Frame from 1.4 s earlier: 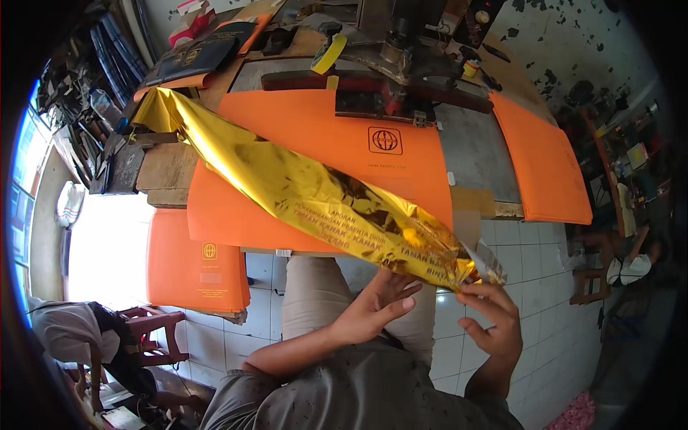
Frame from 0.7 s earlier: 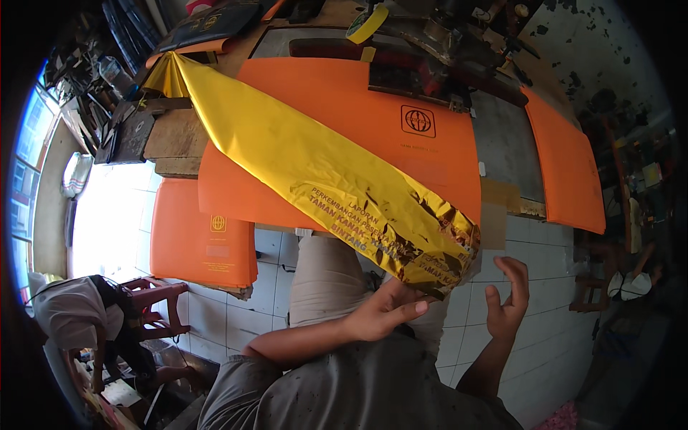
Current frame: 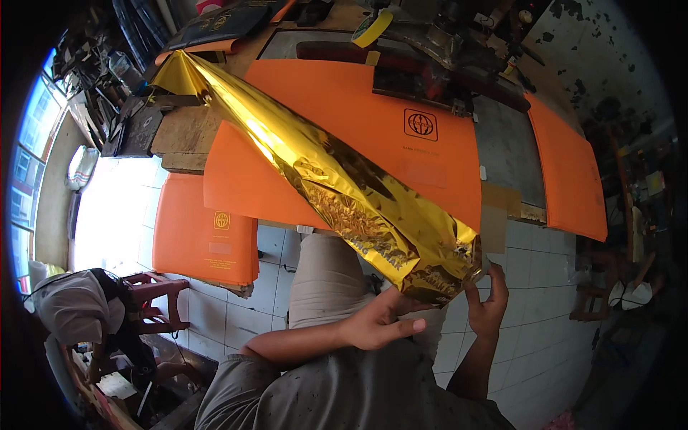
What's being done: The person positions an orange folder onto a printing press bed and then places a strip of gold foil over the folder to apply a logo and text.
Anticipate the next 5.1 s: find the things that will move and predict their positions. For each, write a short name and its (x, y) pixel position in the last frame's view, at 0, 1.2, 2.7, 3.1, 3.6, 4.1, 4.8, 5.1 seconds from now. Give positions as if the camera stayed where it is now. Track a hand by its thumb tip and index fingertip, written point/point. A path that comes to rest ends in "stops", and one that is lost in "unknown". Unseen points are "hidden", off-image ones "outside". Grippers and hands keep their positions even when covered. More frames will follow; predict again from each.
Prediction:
gold foil strip: (328, 181) (180, 262) (169, 296) (181, 274) (161, 220) stops
orange folder with gold print: (349, 131) (349, 131) (349, 131) (349, 131) (317, 204) (316, 204) (321, 199) (321, 199)
left hand: (418, 326)/(435, 281) (190, 310)/(191, 275) (157, 324)/(167, 322) (189, 315)/(168, 301) (218, 265)/(204, 252) (206, 253)/(194, 235) (236, 247)/(226, 234) (227, 247)/(229, 235)
right hand: (465, 282)/(481, 258) (393, 356)/(387, 330) (436, 318)/(438, 307) (479, 273)/(480, 274) (418, 256)/(434, 233) (391, 273)/(404, 242) (388, 287)/(396, 255) (389, 288)/(397, 256)

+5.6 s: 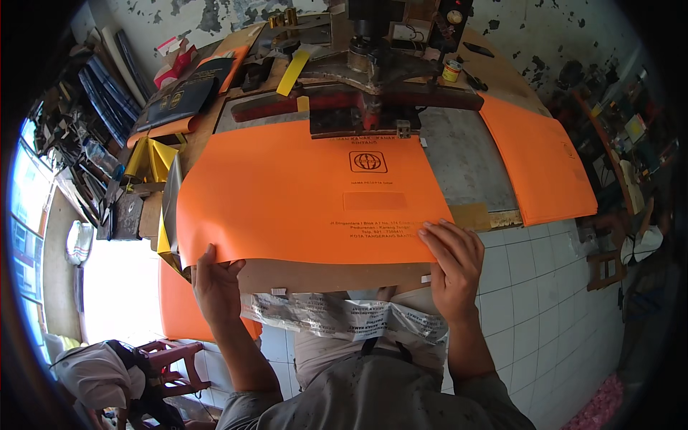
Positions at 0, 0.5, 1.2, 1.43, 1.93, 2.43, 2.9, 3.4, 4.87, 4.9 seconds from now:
orange folder with gold print: (317, 196) (305, 221) (308, 234) (304, 227) (301, 214) (303, 214) (305, 214) (306, 214) (294, 223) (294, 223)
left hand: (204, 250)/(206, 236) (189, 274)/(185, 256) (341, 272)/(336, 234) (353, 279)/(349, 243) (357, 280)/(352, 245) unknown
right hand: (434, 254)/(423, 232) (439, 274)/(425, 259) (379, 267)/(382, 217) (381, 243)/(395, 197) (379, 249)/(380, 208) (388, 227)/(403, 186) (367, 244)/(377, 202) (398, 212)/(408, 181) (333, 225)/(344, 181) (334, 221)/(349, 176)

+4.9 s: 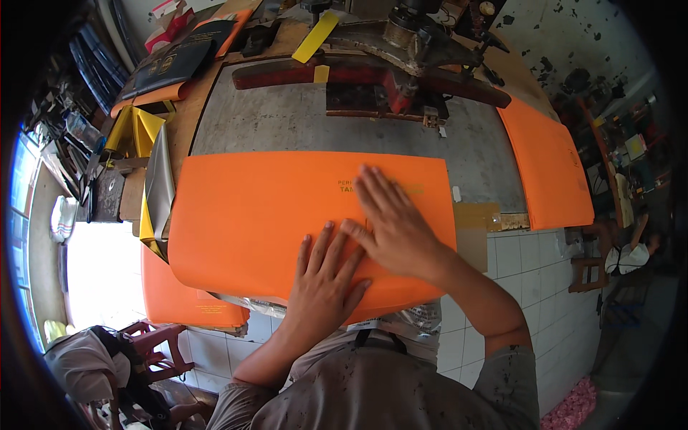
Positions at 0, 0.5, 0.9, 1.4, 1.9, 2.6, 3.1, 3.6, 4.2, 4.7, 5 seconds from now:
orange folder with gold print: (310, 228) (311, 230) (313, 229) (318, 228) (320, 226) (318, 226) (317, 227) (316, 228) (321, 230) (319, 232) (328, 227)
right hand: (344, 223)/(359, 177) (363, 266)/(371, 209) (442, 240)/(459, 216) (438, 234)/(448, 215) (451, 227)/(457, 207) (453, 226)/(460, 206) (453, 226)/(461, 205) (447, 225)/(456, 203) (442, 225)/(451, 203) (435, 215)/(443, 189) (450, 226)/(459, 199)

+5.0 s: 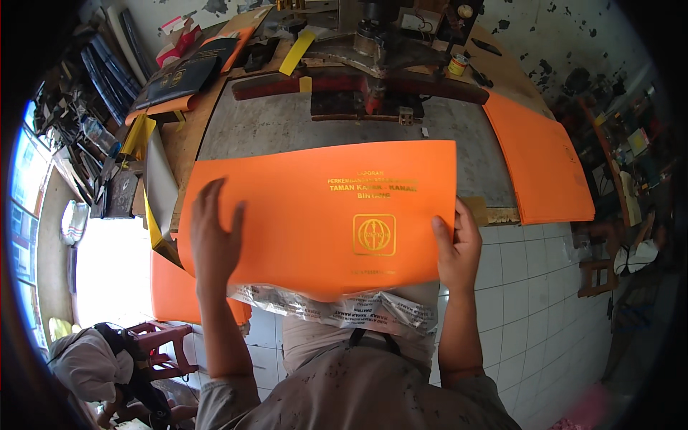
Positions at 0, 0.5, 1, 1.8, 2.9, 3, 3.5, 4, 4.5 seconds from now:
orange folder with gold print: (317, 220) (323, 224) (324, 229) (345, 232) (347, 223) (348, 223) (349, 223) (309, 225) (312, 233)
left hand: (240, 205)/(221, 180) (209, 224)/(186, 206) (211, 228)/(191, 209) (184, 235)/(170, 216) (156, 246)/(141, 229) (156, 246)/(141, 229) (156, 247)/(141, 230) (155, 228)/(144, 217) (366, 260)/(353, 214)
right hand: (433, 219)/(443, 194) (461, 220)/(468, 193) (461, 226)/(470, 198) (486, 241)/(496, 213) (504, 244)/(515, 217) (503, 245)/(515, 217) (503, 244)/(515, 216) (437, 238)/(452, 204) (431, 247)/(426, 221)

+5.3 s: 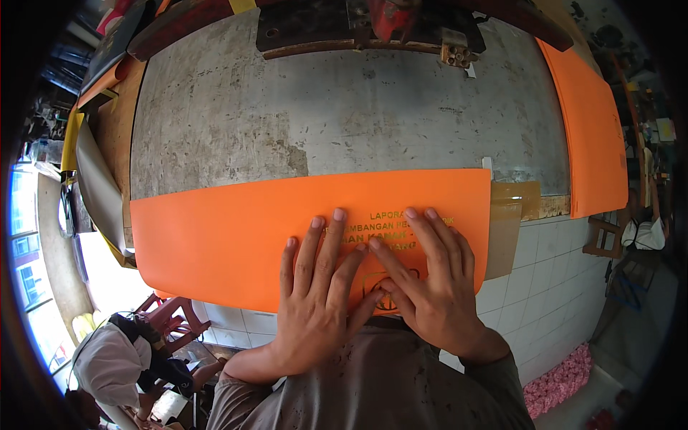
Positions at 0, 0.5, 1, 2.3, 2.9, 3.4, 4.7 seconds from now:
orange folder with gold print: (306, 242) (306, 244) (308, 243) (304, 243) (304, 245) (302, 245) (271, 288)
left hand: (373, 291)/(355, 248) (377, 290)/(357, 246) (383, 289)/(376, 237) (382, 286)/(378, 234) (360, 287)/(359, 242) (194, 255)/(172, 228) (89, 279)/(72, 263)
right hand: (386, 282)/(374, 243) (402, 276)/(408, 229) (404, 276)/(414, 226) unknown

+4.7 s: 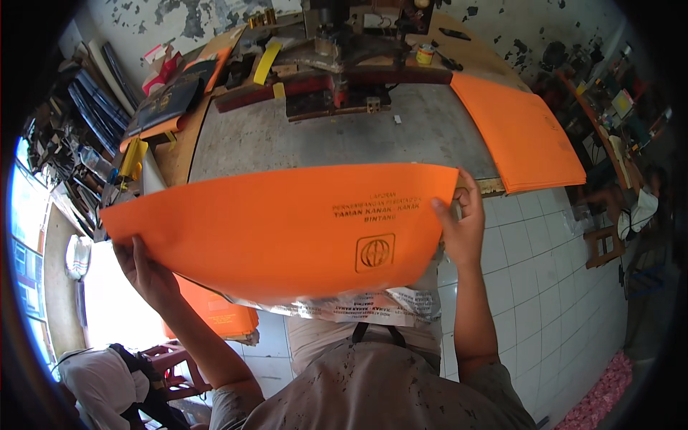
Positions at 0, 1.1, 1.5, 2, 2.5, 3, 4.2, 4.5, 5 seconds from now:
orange folder with gold print: (285, 234) (332, 225) (285, 260) (289, 248) (297, 270) (316, 343) (317, 219) (319, 219) (325, 217)
left hand: (134, 242)/(122, 227) (95, 202)/(93, 185) (161, 202)/(163, 189) (166, 200)/(166, 188) (141, 192)/(139, 180) (77, 284)/(70, 269) (189, 214)/(191, 208) (182, 219)/(183, 210) (178, 223)/(178, 215)
right hand: (430, 202)/(455, 171) (571, 210)/(565, 219) (481, 321)/(488, 334) (480, 314)/(493, 327) (510, 322)/(512, 328) (603, 292)/(605, 270) (446, 184)/(450, 182) (448, 185)/(450, 180) (451, 188)/(453, 179)

